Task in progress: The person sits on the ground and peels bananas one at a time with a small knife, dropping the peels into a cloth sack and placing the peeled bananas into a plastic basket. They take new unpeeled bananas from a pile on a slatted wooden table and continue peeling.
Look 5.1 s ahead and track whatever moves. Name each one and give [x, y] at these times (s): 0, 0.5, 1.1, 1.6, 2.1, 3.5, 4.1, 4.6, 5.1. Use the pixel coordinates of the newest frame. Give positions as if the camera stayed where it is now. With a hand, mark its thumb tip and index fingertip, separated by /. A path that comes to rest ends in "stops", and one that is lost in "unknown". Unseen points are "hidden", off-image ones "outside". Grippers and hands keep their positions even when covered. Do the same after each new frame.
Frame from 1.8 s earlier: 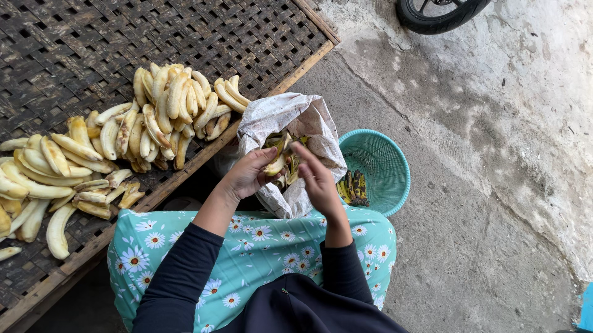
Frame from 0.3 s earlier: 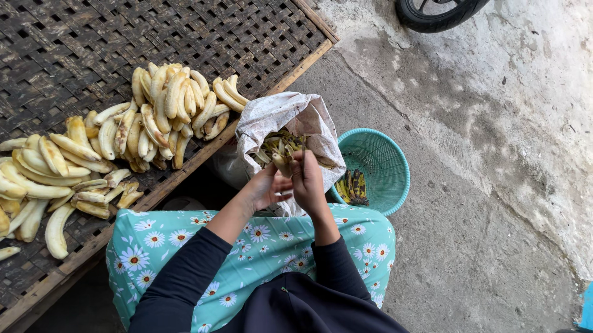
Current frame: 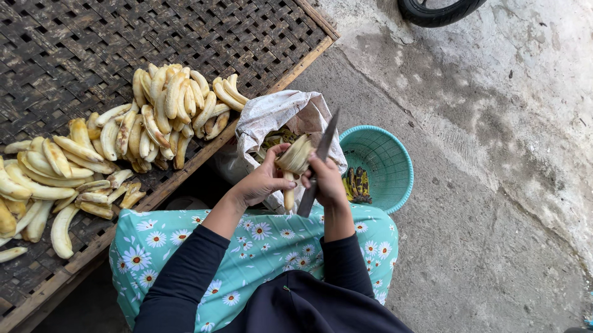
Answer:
small dark-handled knife: [319, 161] [320, 182] [256, 179] [262, 181] [275, 190] [428, 218] [417, 214] [405, 206] [336, 168]
small yellowish banana: [290, 183] [266, 159] [244, 150] [252, 157] [268, 169] hidden hidden hidden hidden
small pale-fleshed banana: hidden hidden hidden hidden hidden hidden [325, 195] [350, 161] [302, 145]
bunch of dark-spotted unpeeled bananas: [358, 186] [358, 186] [358, 186] [358, 186] [358, 186] [358, 186] [358, 186] [352, 178] [351, 174]
left hand: [292, 183]/[291, 146] [258, 139]/[263, 128] [219, 130]/[233, 122] [231, 135]/[243, 131] [247, 143]/[261, 139] [364, 177]/[366, 162] [331, 206]/[318, 206] [362, 165]/[350, 155] [310, 151]/[304, 138]
right hand: [314, 154]/[310, 156] [321, 148]/[323, 139] [262, 191]/[257, 163] [265, 187]/[261, 160] [266, 182]/[266, 150] [432, 210]/[455, 208] [424, 205]/[434, 201] [418, 193]/[429, 187] [337, 163]/[344, 137]

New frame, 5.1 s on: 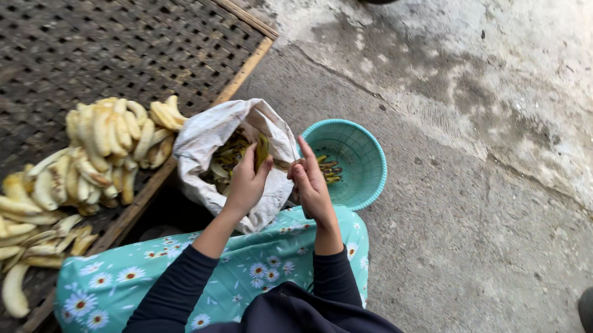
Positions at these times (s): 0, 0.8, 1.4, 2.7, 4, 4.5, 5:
small dark-handled knife: [297, 171] [270, 167] [273, 167] [253, 189] [223, 208] [224, 209] [237, 208]
small pale-fleshed banana: [262, 153] [230, 159] [223, 154] [216, 165] [213, 171] [214, 174] [226, 183]
left hand: [270, 158]/[264, 145] [237, 168]/[245, 153] [220, 156]/[223, 140] [195, 146]/[198, 137] [189, 153]/[199, 144] [190, 155]/[199, 149] [206, 162]/[214, 158]
right hand: [296, 166]/[301, 138] [278, 160]/[263, 163] [260, 158]/[266, 143] [239, 191]/[242, 163] [224, 210]/[215, 182] [225, 206]/[216, 181] [233, 194]/[223, 170]

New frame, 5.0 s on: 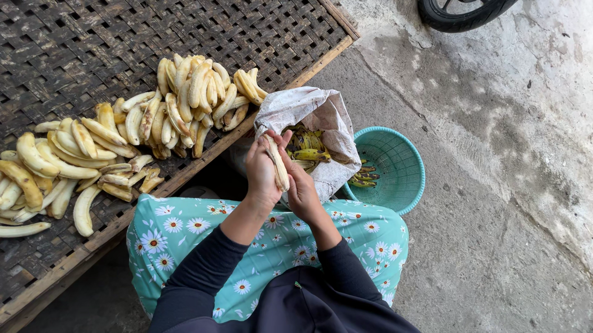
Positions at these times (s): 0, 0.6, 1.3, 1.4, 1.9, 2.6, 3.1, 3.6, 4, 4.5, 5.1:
small dark-handled knife: [285, 188] [319, 178] [447, 215] [436, 218] [408, 204] [405, 186] [331, 147] [324, 156] [324, 156] [330, 149] [325, 154]
short curved banana: hidden hidden hidden hidden [342, 171] [383, 146] [304, 135] [287, 132] [268, 122] [303, 154] [266, 128]
left hand: [264, 137]/[272, 135] [294, 141]/[295, 132] [338, 90]/[344, 79] [380, 156]/[387, 146] [349, 185]/[359, 174] [391, 157]/[388, 143] [308, 143]/[317, 131] [295, 147]/[305, 138] [262, 128]/[263, 114] [303, 158]/[302, 145] [259, 128]/[259, 118]
right hand: [285, 173]/[280, 149] [296, 162]/[304, 132] [441, 202]/[470, 206] [446, 206]/[471, 212] [417, 195]/[431, 197] [416, 176]/[428, 170] [332, 157]/[337, 131] [331, 137]/[316, 155] [325, 142]/[321, 148] [318, 141]/[314, 141] [321, 140]/[316, 135]

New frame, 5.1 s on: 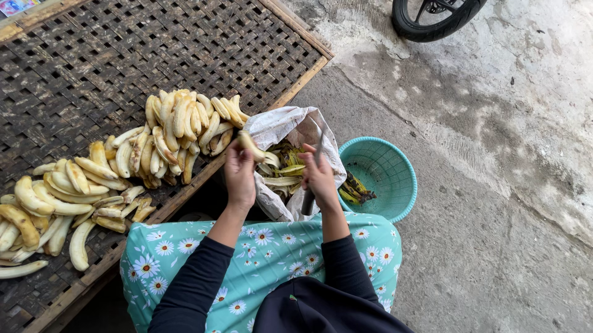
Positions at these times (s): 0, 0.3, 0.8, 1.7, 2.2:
small dark-handled knife: [315, 168] [311, 173] [312, 162] [308, 173] [290, 174]
short curved banana: [255, 150] [253, 149] [290, 174] [270, 155] [271, 170]
left hand: [248, 150]/[247, 141] [247, 149]/[245, 137] [294, 169]/[290, 157] [272, 154]/[262, 140] [256, 142]/[268, 139]
right hand: [309, 156]/[304, 151] [296, 163]/[297, 162] [296, 158]/[295, 153] [290, 168]/[299, 146] [281, 184]/[288, 158]

